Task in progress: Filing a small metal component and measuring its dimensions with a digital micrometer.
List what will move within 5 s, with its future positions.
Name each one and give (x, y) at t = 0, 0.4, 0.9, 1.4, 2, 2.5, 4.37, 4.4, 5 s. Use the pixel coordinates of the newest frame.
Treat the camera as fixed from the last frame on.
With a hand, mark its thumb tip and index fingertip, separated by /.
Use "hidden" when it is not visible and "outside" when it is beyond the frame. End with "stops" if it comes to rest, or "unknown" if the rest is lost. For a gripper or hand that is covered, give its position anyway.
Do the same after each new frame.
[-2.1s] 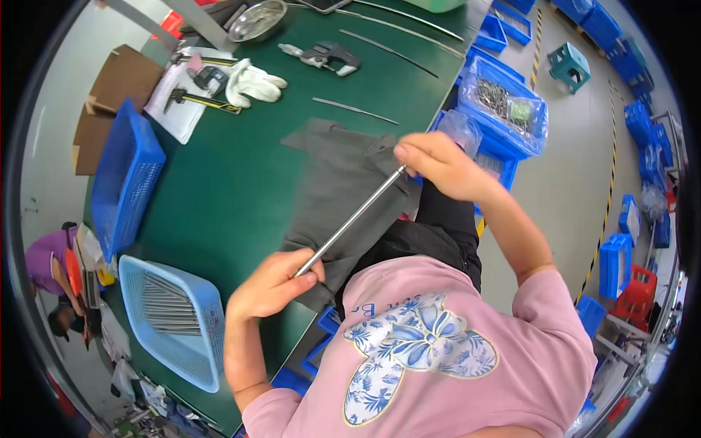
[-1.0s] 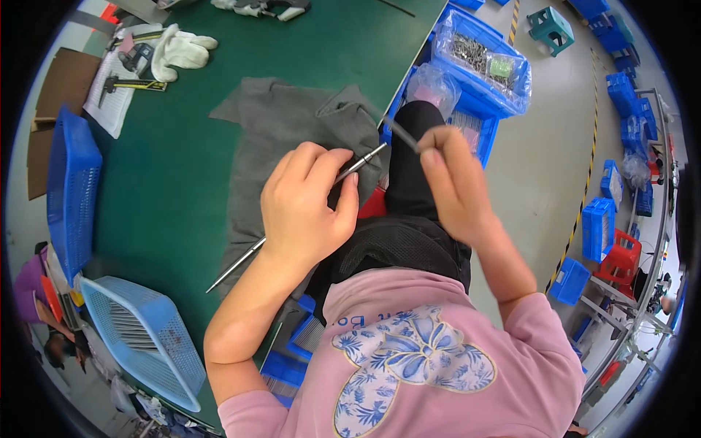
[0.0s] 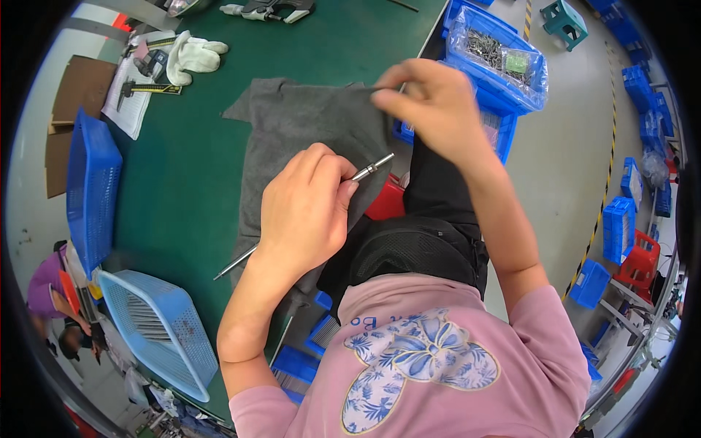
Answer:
thin flat metal file: (381, 90) (409, 154) (386, 158) (369, 143) (369, 142) (377, 151) (373, 150) (381, 160) (386, 166)
left hand: (348, 188)/(345, 178) (349, 167)/(346, 159) (352, 166)/(350, 156) (352, 166)/(354, 155) (353, 163)/(353, 160) (354, 165)/(354, 163) (349, 166)/(348, 163) stops
right hand: (376, 100)/(379, 88) (421, 168)/(414, 175) (397, 178)/(388, 164) (396, 178)/(375, 151) (403, 190)/(377, 157) (403, 194)/(380, 163) (407, 197)/(381, 169) (407, 199)/(381, 171) (401, 185)/(382, 165)

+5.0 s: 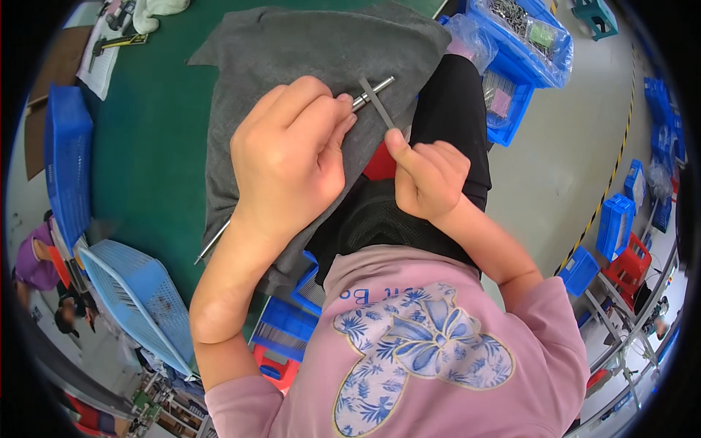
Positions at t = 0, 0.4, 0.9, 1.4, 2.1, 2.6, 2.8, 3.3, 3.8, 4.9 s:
thin flat metal file: (390, 125) (367, 93) (369, 100) (409, 159) (410, 147) (405, 146) (399, 137) (393, 131) (397, 127) (391, 120)
left hand: (340, 116)/(342, 112) (339, 117)/(335, 120) (337, 116)/(335, 114) (335, 118)/(331, 109) (337, 121)/(340, 108) (334, 124)/(340, 110) (328, 120)/(335, 106) (334, 118)/(340, 98) (342, 122)/(354, 105) (340, 119)/(347, 111)
right hand: (404, 146)/(384, 121) (394, 133)/(370, 110) (400, 140)/(374, 108) (424, 182)/(414, 163) (426, 175)/(417, 154) (422, 175)/(412, 153) (418, 168)/(408, 145) (415, 161)/(397, 138) (432, 167)/(399, 133) (418, 156)/(388, 124)

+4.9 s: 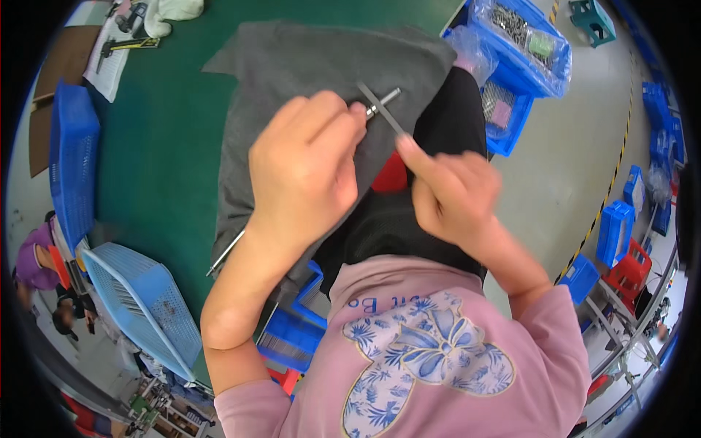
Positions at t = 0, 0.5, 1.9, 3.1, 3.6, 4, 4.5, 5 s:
thin flat metal file: (399, 130) (395, 129) (404, 144) (411, 154) (405, 151) (392, 121) (403, 138) (416, 159)
left hand: (350, 129)/(358, 121) (349, 122)/(357, 114) (359, 134)/(366, 123) (360, 137)/(366, 129) (360, 137)/(363, 137) (360, 139)/(366, 137) stops
right hand: (424, 165)/(396, 134) (401, 153)/(386, 129) (423, 180)/(403, 151) (419, 181)/(404, 152) (410, 177)/(394, 153) (403, 159)/(387, 129) (411, 164)/(395, 142) (432, 190)/(409, 158)

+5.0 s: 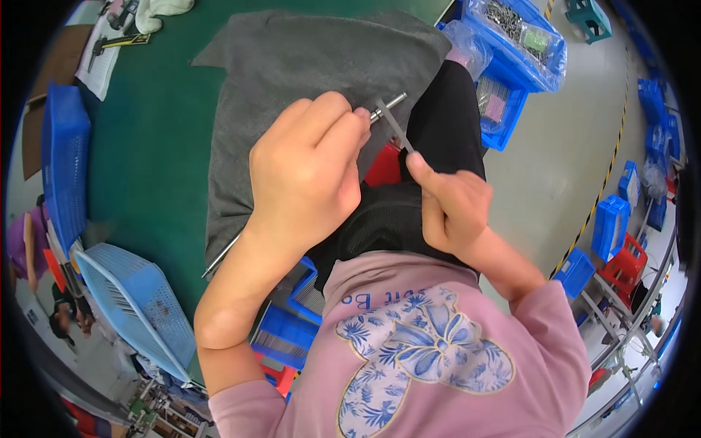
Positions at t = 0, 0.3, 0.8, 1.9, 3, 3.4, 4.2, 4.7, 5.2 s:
long steel shaft: (299, 177) (299, 174) (294, 173) (277, 173) (262, 173) (252, 166) (122, 178) (95, 265) (160, 238)
thin flat metal file: (409, 149) (412, 150) (398, 140) outside stops
grey cloth: (305, 116) (305, 116) (305, 116) (289, 120) (266, 167) (255, 172) (233, 132) stops
left hand: (348, 134)/(358, 124) (352, 131)/(362, 122) (347, 131)/(351, 126) (339, 117)/(328, 110) (333, 103)/(323, 97) (325, 96)/(312, 96) (152, 101)/(120, 104) (103, 199)/(104, 257) (262, 199)/(231, 232)
right hand: (425, 181)/(402, 149) (437, 190)/(412, 155) (430, 182)/(401, 147) (402, 60)/(414, 43) (367, 81)/(365, 69) (346, 82)/(356, 67) outside outside outside/(279, 13)

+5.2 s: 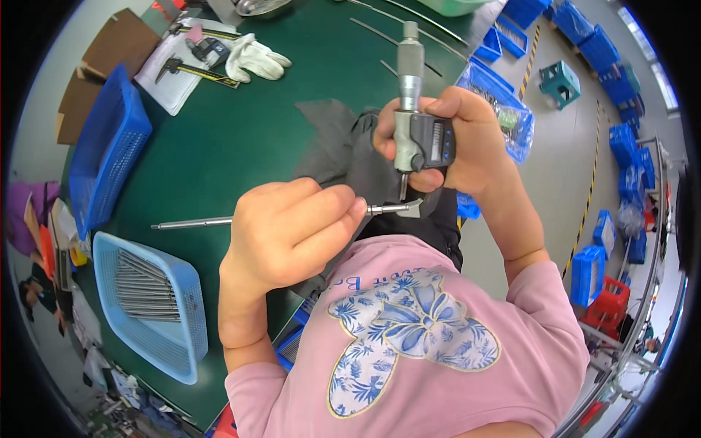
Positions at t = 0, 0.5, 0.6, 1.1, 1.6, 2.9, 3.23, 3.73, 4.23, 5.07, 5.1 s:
long steel shaft: (280, 217) (297, 230) (296, 229) (300, 228) (302, 230) (305, 236) (306, 234) (304, 236) (304, 236) (309, 233) (309, 233)
digital micrometer: (418, 137) (406, 158) (402, 158) (404, 159) (400, 165) (400, 172) (399, 175) (397, 174) (401, 174) stops
left hand: (351, 207)/(339, 216) (361, 227)/(355, 236) (360, 226)/(354, 235) (357, 228)/(353, 233) (342, 236)/(355, 230) (354, 239)/(357, 238) (355, 241)/(359, 233) (354, 238)/(359, 237) (349, 245)/(359, 232) (358, 232)/(354, 237) (359, 232)/(354, 237)
right hand: (430, 89)/(375, 126) (404, 89)/(368, 155) (400, 93)/(364, 150) (404, 78)/(360, 144) (395, 92)/(353, 163) (391, 101)/(355, 170) (391, 103)/(349, 177) (392, 107)/(353, 158) (393, 104)/(353, 176) (398, 107)/(354, 170) (398, 107)/(355, 172)

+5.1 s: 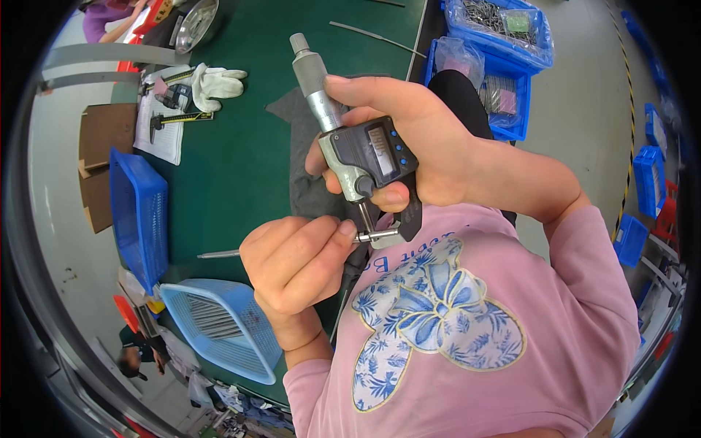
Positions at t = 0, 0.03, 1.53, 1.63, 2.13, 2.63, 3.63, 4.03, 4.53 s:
long steel shaft: (298, 245) (298, 245) (299, 248) (299, 247) (300, 254) (228, 214) (137, 225) hidden hidden
digital micrometer: (360, 152) (361, 151) (364, 155) (364, 155) (365, 166) (388, 95) (341, 26) (314, 19) (272, 40)
left hand: (354, 223)/(344, 235) (355, 223)/(344, 235) (356, 232)/(345, 237) (355, 226)/(345, 236) (355, 232)/(346, 244) (279, 183)/(279, 171) (145, 241)/(142, 234) (242, 301)/(230, 293) (229, 307)/(221, 305)
right hand: (330, 77)/(320, 164) (328, 78)/(320, 167) (324, 81)/(319, 170) (332, 79)/(318, 161) (329, 81)/(322, 171) (389, 34)/(356, 87) (317, 8)/(327, 22) (283, 21)/(315, 10) (321, 131)/(316, 121)

